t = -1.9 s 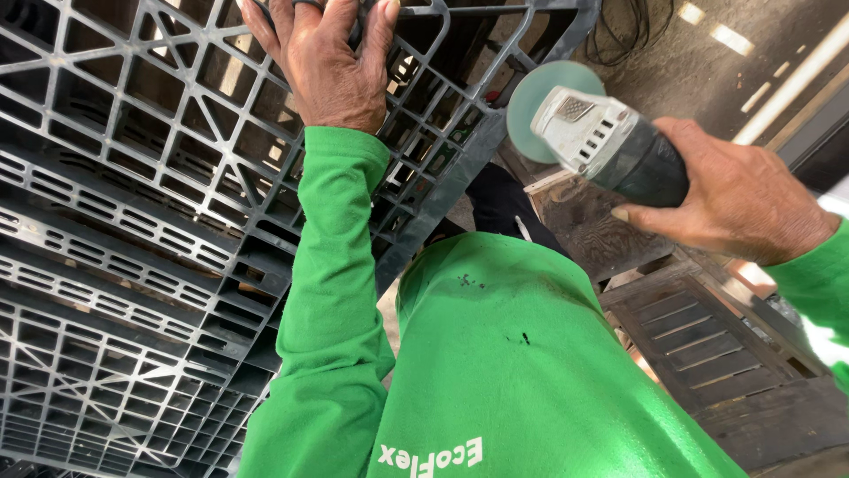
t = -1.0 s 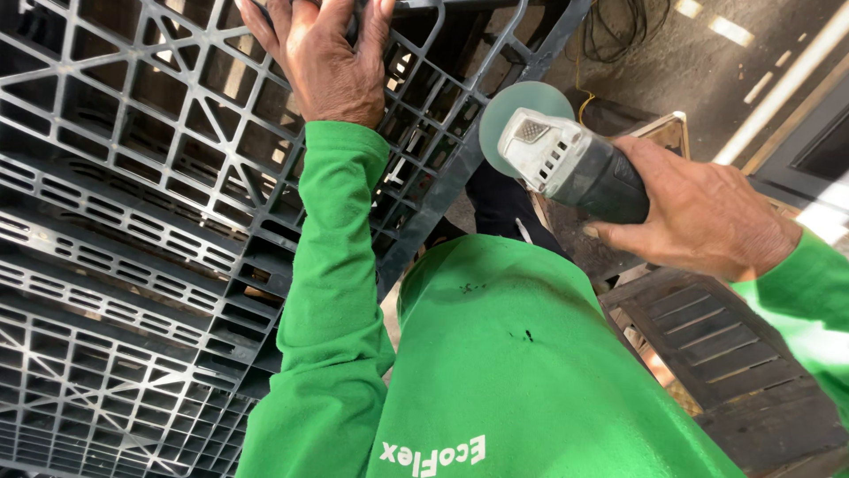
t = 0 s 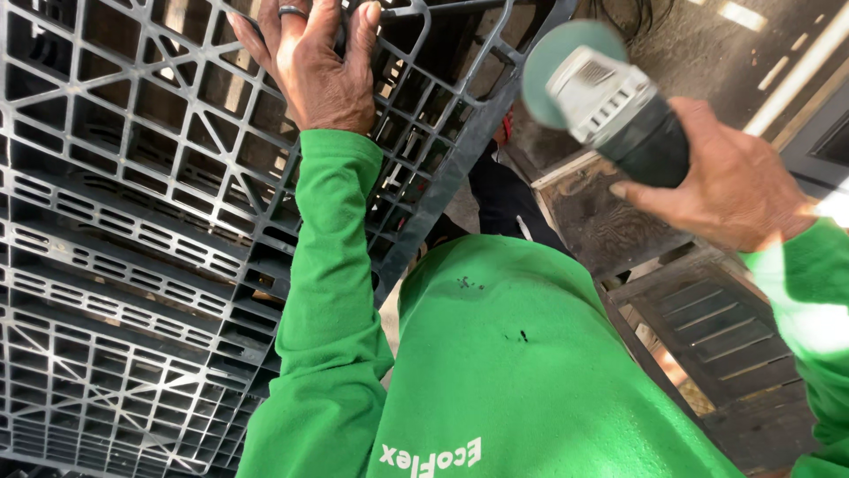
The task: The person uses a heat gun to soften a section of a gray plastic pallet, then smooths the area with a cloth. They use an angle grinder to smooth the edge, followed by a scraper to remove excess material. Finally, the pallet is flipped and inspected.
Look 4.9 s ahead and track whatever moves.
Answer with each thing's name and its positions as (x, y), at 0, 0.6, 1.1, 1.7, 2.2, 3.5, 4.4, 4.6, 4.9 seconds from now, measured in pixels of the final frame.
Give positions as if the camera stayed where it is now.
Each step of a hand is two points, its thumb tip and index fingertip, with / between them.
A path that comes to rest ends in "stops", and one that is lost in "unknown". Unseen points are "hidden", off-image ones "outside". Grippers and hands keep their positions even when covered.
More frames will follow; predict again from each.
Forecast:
angle grinder with orange and black body: (643, 139) (624, 127) (622, 115) (645, 98) (623, 159) (552, 217) (554, 211) (553, 227) (659, 230)
left hand: (378, 11)/outside (373, 5)/outside (379, 3)/outside (380, 14)/outside (383, 2)/outside outside outside outside (478, 49)/(483, 20)
right hand: (626, 202)/(655, 118) (626, 186)/(646, 101) (627, 168)/(650, 85) (642, 165)/(672, 73) (616, 225)/(638, 138) (535, 246)/(546, 188) (570, 226)/(523, 195) (574, 242)/(530, 215) (678, 250)/(627, 216)

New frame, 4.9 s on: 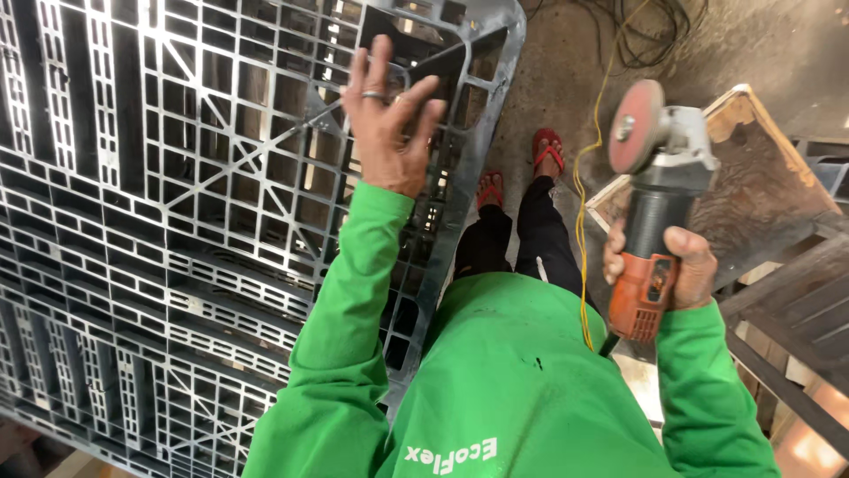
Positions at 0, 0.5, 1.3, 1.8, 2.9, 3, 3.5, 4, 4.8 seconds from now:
angle grinder with orange and black body: (657, 219) (682, 211) (688, 205) (698, 214) (652, 180) (633, 153) (607, 111) (606, 98) (593, 136)
left hand: (437, 104)/(434, 82) (497, 97)/(486, 95) (504, 98)/(497, 92) (465, 115)/(451, 124) (346, 111)/(330, 121) (370, 125)/(326, 113) (391, 130)/(342, 101) (393, 129)/(344, 101) (388, 133)/(351, 105)
right hand: (675, 235)/(626, 212) (709, 241)/(655, 215) (713, 238)/(659, 208) (726, 243)/(668, 213) (624, 214)/(641, 164) (606, 196)/(633, 137) (600, 163)/(618, 77) (603, 151)/(619, 69) (586, 191)/(600, 113)

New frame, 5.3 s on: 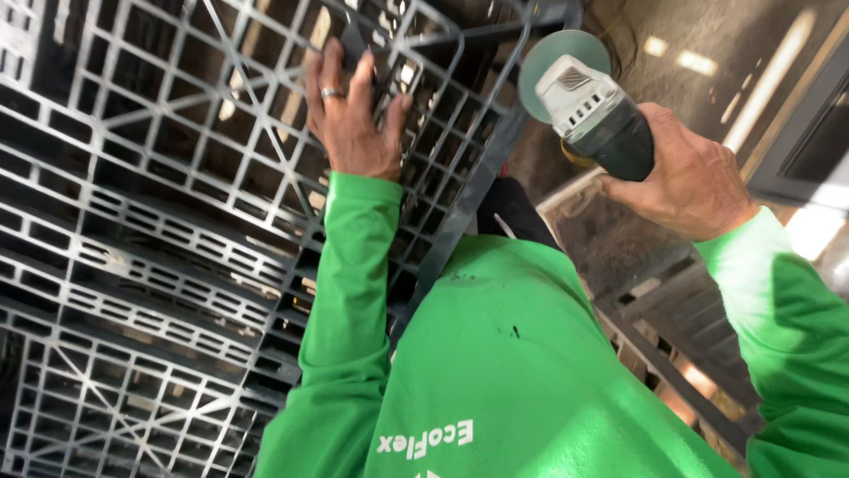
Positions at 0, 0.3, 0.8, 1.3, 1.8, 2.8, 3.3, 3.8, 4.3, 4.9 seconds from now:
angle grinder with orange and black body: (617, 139) (654, 76) outside outside outside outside outside outside outside outside
left hand: (407, 95)/(368, 58) (389, 120)/(351, 81) outside outside outside outside outside outside outside unknown
right hand: (605, 188)/(630, 117) (658, 108)/(690, 42) outside outside outside outside outside outside outside outside

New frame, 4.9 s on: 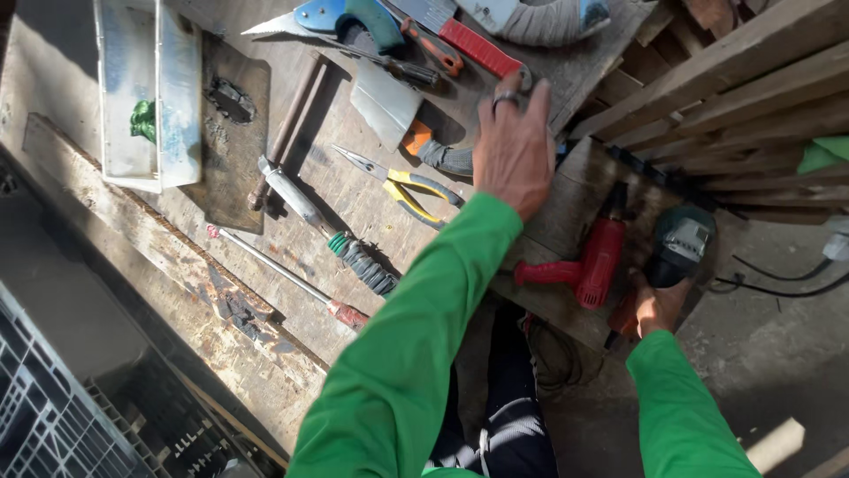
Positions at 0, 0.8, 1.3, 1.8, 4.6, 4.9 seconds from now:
angle grinder with orange and black body: (663, 270) (591, 241) stops
red-handled scraper knife: (454, 32) (387, 232) outside outside outside outside
left hand: (538, 134)/(538, 88) (406, 321)/(349, 323) outside outside (228, 444)/(219, 421) (220, 442)/(202, 415)
right hand: (635, 268)/(673, 270) (610, 288)/(658, 279) (405, 406)/(359, 393) (363, 465)/(359, 467) outside outside

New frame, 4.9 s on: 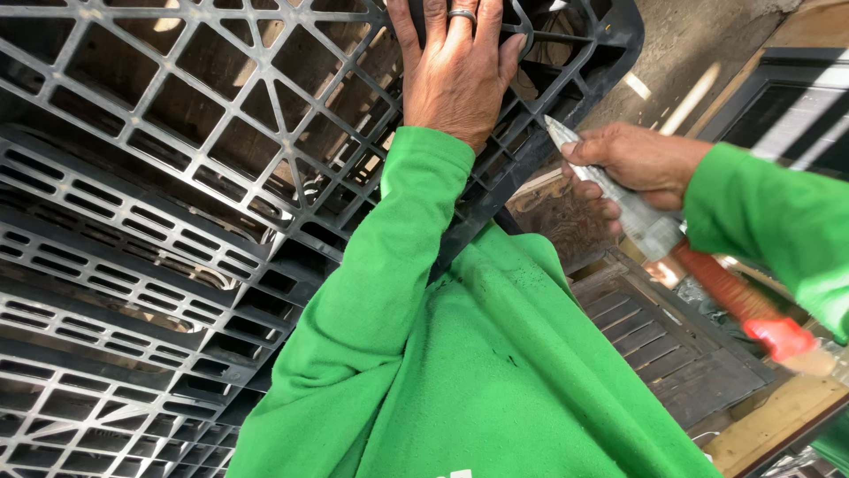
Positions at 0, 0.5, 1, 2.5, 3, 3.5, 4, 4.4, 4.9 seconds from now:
red-handled scraper knife: (674, 246) (595, 263) (730, 225) (725, 216) (638, 271) (545, 273) (679, 281) (663, 256) (678, 195)
left hand: (523, 29)/outside (520, 42)/outside (551, 78)/(549, 54) (467, 69)/(428, 38) (438, 69)/(392, 19) (432, 68)/(384, 12) (440, 75)/(394, 15) (433, 66)/(387, 8) (436, 59)/outside
right hand: (564, 149)/(571, 171) (552, 139)/(544, 152) (681, 127)/(675, 148) (591, 172)/(609, 186) (544, 180)/(545, 197) (522, 152)/(518, 166) (733, 131)/(725, 140) (581, 170)/(580, 185) (560, 136)/(556, 151)

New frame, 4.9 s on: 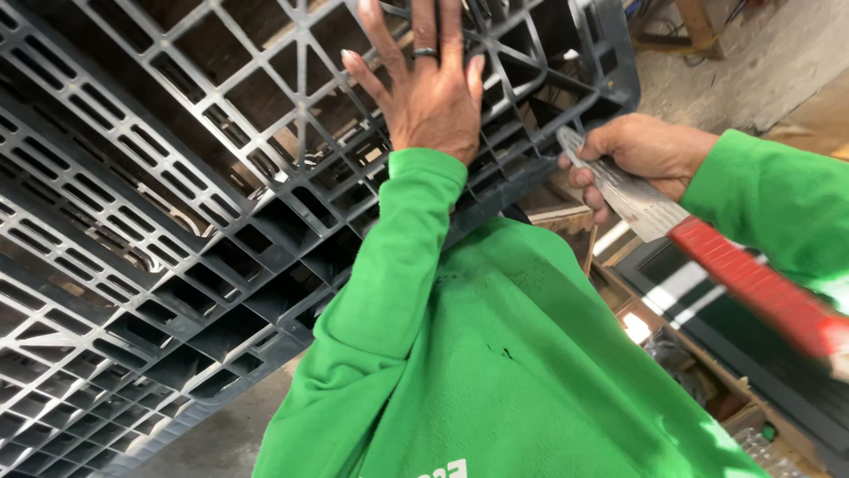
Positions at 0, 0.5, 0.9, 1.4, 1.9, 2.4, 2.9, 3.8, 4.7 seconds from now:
red-handled scraper knife: (677, 226) (600, 146) (776, 161) (772, 110) (572, 138) (545, 160) (542, 167) (713, 253) (596, 109)
right hand: (576, 155)/(570, 169) (599, 172)/(612, 165) (597, 171)/(604, 166) (573, 135)/(574, 123) (597, 151)/(613, 144) (569, 190)/(578, 173) (579, 192)/(588, 185) (573, 197)/(573, 184) (588, 157)/(600, 155)

